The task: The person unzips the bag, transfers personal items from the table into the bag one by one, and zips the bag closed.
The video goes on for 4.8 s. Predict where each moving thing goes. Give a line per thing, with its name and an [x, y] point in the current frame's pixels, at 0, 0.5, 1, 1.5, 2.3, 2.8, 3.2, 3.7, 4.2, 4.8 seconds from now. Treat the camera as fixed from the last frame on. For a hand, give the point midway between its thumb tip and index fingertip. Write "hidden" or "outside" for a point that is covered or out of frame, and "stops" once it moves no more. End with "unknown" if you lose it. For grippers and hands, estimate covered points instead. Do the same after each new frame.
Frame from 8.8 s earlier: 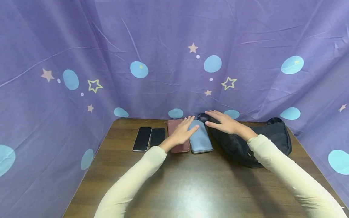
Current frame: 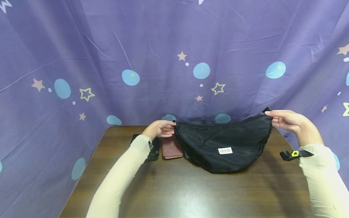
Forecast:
left hand: [171, 126] [170, 126] [175, 123] [215, 116] [237, 116] [239, 118] [238, 119] [241, 120] [243, 121] [240, 117]
right hand: [264, 115] [260, 115] [259, 115] [255, 114] [254, 116] [250, 116] [250, 115] [248, 113] stops

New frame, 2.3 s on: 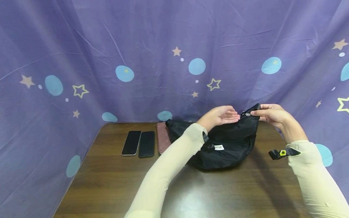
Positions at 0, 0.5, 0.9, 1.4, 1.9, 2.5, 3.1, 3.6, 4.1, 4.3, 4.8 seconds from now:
left hand: [233, 112] [234, 114] [234, 116] [236, 116] [239, 117] [235, 114] [230, 113] [224, 116] [219, 117] stops
right hand: [249, 112] [246, 112] [245, 111] [243, 110] [241, 109] [241, 108] [243, 108] stops

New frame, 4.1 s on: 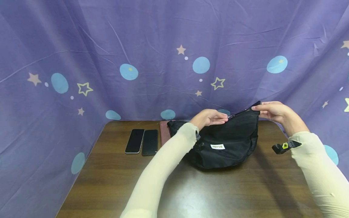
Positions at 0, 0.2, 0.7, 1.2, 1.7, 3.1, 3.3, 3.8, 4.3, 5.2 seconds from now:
left hand: [222, 117] [222, 116] [220, 116] [212, 117] [207, 118] [194, 119] [193, 118] [191, 117] [185, 116] [178, 115]
right hand: [248, 108] [248, 108] [249, 108] [254, 106] [252, 108] [254, 110] [254, 110] [255, 110] [257, 110] [259, 111]

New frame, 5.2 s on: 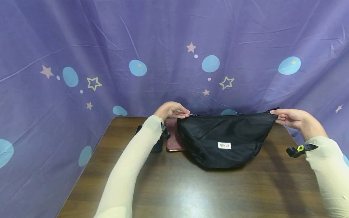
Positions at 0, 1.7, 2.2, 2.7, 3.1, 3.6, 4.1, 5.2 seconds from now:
black zippered shoulder bag: [224, 139] [230, 142] [231, 143] [232, 144] [232, 144] [231, 144] [228, 145] [237, 157]
left hand: [185, 113] [173, 113] [175, 119] [186, 119] [215, 121] [218, 123] [217, 124] [230, 134]

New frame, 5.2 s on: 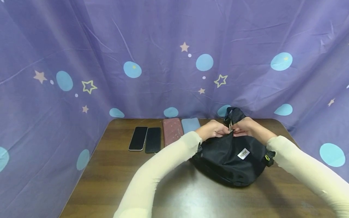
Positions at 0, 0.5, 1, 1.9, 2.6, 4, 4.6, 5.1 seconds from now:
black zippered shoulder bag: [233, 154] [234, 155] [235, 153] [240, 138] [238, 141] [234, 150] stops
left hand: [226, 132] [225, 139] [224, 138] [209, 118] [206, 127] [203, 128] [188, 124] [178, 122]
right hand: [227, 129] [235, 124] [233, 123] [263, 115] [246, 116] [224, 127] stops

